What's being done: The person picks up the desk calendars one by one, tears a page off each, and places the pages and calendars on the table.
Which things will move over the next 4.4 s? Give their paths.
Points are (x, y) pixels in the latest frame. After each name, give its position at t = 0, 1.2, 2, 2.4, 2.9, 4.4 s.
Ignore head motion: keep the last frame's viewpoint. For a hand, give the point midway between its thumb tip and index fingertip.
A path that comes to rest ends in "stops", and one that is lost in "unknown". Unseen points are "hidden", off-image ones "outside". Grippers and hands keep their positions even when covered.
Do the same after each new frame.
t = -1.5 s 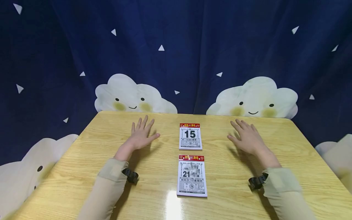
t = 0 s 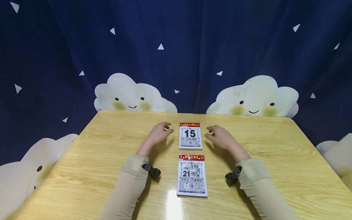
small tear-off calendar with red header: (190, 136) (190, 136) (190, 135) (192, 129) (193, 126) (190, 120)
left hand: (174, 126) (181, 136) (181, 133) (183, 128) (183, 127) (181, 122)
right hand: (207, 131) (201, 138) (202, 136) (204, 131) (204, 128) (198, 124)

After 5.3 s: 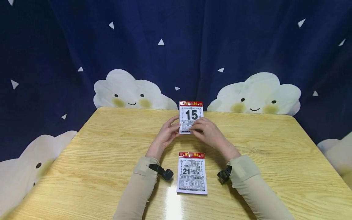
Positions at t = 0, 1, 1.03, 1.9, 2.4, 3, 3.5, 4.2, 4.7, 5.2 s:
small tear-off calendar with red header: (191, 118) (190, 119) (190, 119) (188, 117) (185, 117) (180, 116) (181, 120) (181, 123) stops
calendar page numbered 15: (191, 120) (194, 116) (194, 116) (200, 109) (204, 105) (212, 104) (214, 108) (207, 121) (207, 125) (208, 127)
left hand: (182, 120) (180, 121) (180, 121) (178, 120) (176, 120) (172, 119) (172, 120) (174, 123) (173, 124) (173, 126)
right hand: (192, 131) (202, 115) (202, 115) (214, 109) (219, 107) (228, 106) (226, 108) (214, 124) (209, 132) (208, 135)

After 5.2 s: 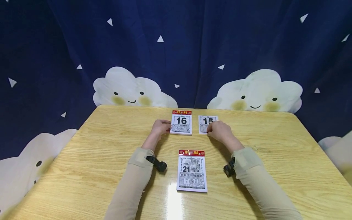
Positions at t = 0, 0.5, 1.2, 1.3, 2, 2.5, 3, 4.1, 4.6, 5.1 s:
larger tear-off calendar with red header: (192, 171) (192, 171) (192, 171) (192, 171) (192, 171) (191, 170) (191, 160) (194, 138) (193, 130) (193, 130)
left hand: (173, 124) (172, 128) (172, 136) (173, 138) (179, 154) (180, 155) (180, 146) (181, 127) stops
right hand: (208, 133) (208, 135) (208, 145) (208, 147) (207, 158) (207, 161) (205, 150) (206, 130) (206, 122) (207, 120)

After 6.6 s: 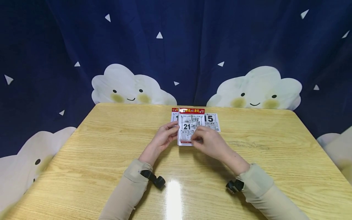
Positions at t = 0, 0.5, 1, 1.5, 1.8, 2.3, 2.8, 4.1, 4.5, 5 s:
larger tear-off calendar with red header: (191, 127) (190, 127) (189, 130) (187, 127) (185, 126) (182, 124) (178, 127) (176, 145) (176, 146) (178, 147)
calendar page numbered 21: (191, 128) (189, 125) (197, 124) (202, 118) (205, 114) (214, 110) (222, 111) hidden (215, 135) (212, 145)
left hand: (181, 125) (179, 124) (180, 125) (177, 123) (176, 123) (172, 122) (169, 125) (168, 140) (168, 142) (169, 145)
right hand: (194, 141) (197, 137) (207, 123) (215, 117) (219, 115) (230, 113) (236, 114) unknown

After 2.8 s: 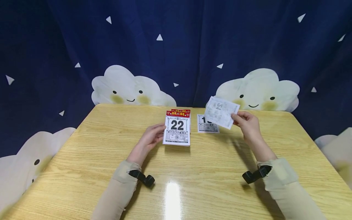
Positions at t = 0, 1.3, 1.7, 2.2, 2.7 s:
larger tear-off calendar with red header: (177, 128) (175, 146) (175, 146) stops
calendar page numbered 21: (221, 112) hidden (214, 136) (211, 146) (211, 149)
left hand: (169, 125) (168, 140) (167, 143) (168, 145) (169, 146)

